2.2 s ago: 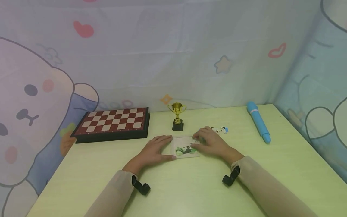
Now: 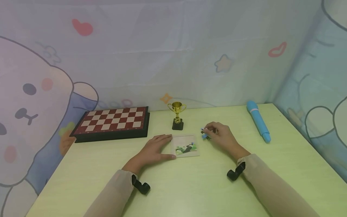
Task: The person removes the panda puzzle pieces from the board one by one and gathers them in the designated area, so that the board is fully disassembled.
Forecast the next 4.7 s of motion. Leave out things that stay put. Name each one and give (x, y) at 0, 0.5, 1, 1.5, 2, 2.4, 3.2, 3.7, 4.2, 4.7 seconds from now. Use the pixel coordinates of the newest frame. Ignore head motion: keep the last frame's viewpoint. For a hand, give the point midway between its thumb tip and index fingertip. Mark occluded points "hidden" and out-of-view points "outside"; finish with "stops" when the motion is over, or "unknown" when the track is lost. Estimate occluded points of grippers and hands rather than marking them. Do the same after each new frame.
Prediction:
blue-edged panda puzzle piece: (203, 130) (218, 131) (228, 136) (227, 138) stops
right hand: (201, 129) (215, 129) (224, 131) (223, 133) (223, 133) (223, 133) (222, 130) (194, 139) (177, 147) (177, 147)

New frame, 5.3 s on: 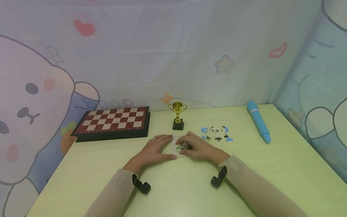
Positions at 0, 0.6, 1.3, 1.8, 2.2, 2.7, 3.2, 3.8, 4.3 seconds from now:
green corner puzzle piece: (179, 148) (182, 145) (207, 145) (208, 147) stops
right hand: (177, 145) (179, 142) (203, 140) (205, 144) (205, 144) (205, 143) (196, 143) (187, 148) (186, 149)

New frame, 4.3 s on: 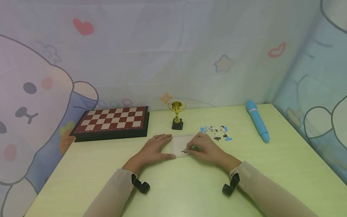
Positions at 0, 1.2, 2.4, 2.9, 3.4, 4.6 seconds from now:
black panda body puzzle piece: (187, 149) (199, 144) (219, 146) stops
right hand: (186, 148) (199, 139) (216, 143) (216, 143) (216, 144) (208, 144)

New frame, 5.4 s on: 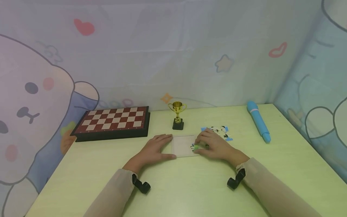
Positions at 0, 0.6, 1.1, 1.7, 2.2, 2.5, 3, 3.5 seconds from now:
green and white panda corner piece: (194, 147) (194, 147) (194, 145) (203, 142) (231, 140) (234, 146) stops
right hand: (193, 146) (193, 146) (193, 143) (201, 138) (229, 136) (229, 140) stops

